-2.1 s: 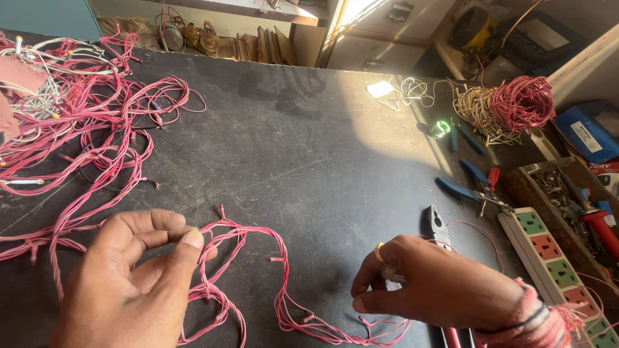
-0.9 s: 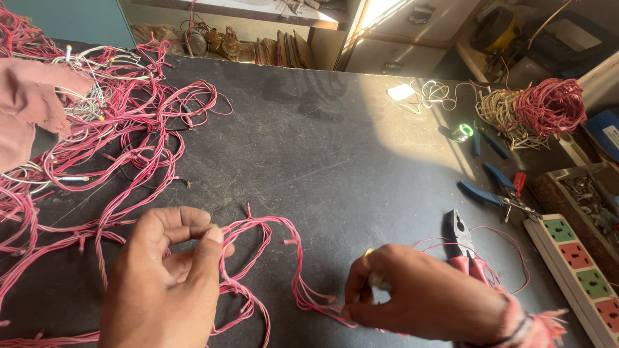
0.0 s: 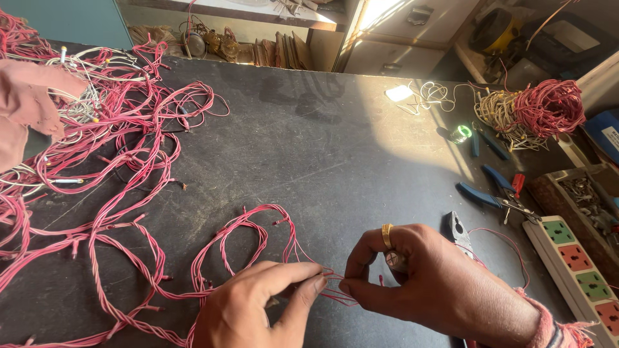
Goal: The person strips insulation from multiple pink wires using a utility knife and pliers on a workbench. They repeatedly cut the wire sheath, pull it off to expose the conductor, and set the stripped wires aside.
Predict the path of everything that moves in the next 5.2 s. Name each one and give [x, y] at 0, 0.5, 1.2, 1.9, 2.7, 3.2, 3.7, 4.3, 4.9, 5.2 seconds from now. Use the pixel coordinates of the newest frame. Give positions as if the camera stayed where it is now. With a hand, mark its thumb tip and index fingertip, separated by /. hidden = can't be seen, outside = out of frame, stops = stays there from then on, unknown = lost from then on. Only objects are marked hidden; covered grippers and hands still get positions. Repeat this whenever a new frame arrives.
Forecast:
clear-handled knife tool with black shaft: [396, 260] [447, 224] [409, 235] [408, 235] [408, 235] [409, 236] [409, 236] [397, 236] stops
left hand: [317, 284]/[315, 269] [320, 287]/[320, 277] [323, 288]/[321, 280] [323, 289]/[320, 282] [322, 287]/[320, 282] [322, 287]/[320, 281] [323, 287]/[321, 281] [309, 292]/[304, 284] [315, 293]/[312, 283] [313, 293]/[310, 285]
right hand: [343, 296]/[355, 286] [509, 168]/[470, 191] [480, 187]/[467, 192] [479, 187]/[466, 193] [481, 187]/[465, 194] [481, 186]/[467, 193] [481, 186]/[466, 193] [469, 184]/[453, 191] [466, 182]/[445, 183] [467, 183]/[446, 184]

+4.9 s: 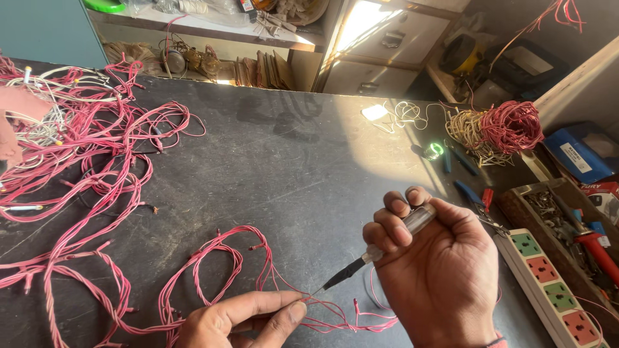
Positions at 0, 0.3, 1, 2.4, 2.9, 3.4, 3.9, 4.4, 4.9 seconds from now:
clear-handled knife tool with black shaft: [374, 251] [374, 253] [373, 253] [385, 250] [376, 253] [374, 254] [371, 255] [373, 255] [442, 242]
right hand: [440, 201]/[419, 203] [441, 202]/[421, 204] [438, 202]/[418, 203] [456, 193]/[432, 199] [448, 199]/[422, 204] unknown

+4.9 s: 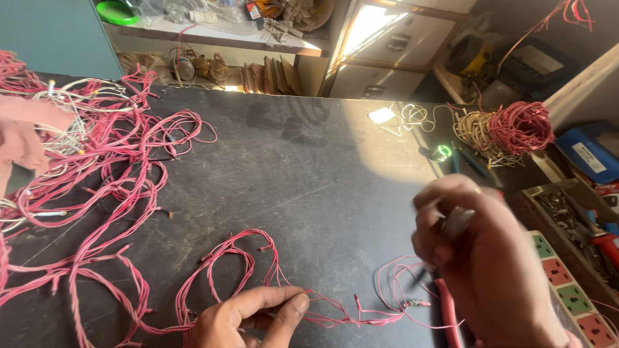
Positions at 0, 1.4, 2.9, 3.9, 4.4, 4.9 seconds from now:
clear-handled knife tool with black shaft: [443, 244] [378, 263] [365, 272] [370, 274] [378, 275] [378, 277]
left hand: [300, 305]/[293, 301] [309, 300]/[304, 290] [309, 298]/[305, 292] [305, 298]/[305, 283] [308, 299]/[306, 290] [309, 297]/[304, 289]
right hand: [447, 193]/[427, 207] [325, 270]/[315, 259] [318, 277]/[314, 271] [325, 278]/[320, 273] [326, 283]/[320, 279] [331, 284]/[325, 278]

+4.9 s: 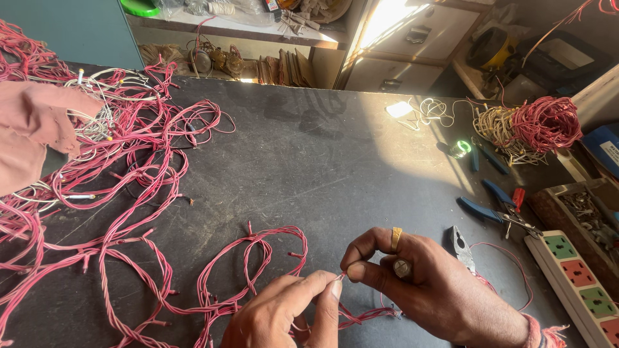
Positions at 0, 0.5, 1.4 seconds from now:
clear-handled knife tool with black shaft: [402, 269] [400, 268] [418, 236]
right hand: [356, 273]/[348, 267] [360, 278]/[355, 268] [379, 228]/[378, 214]

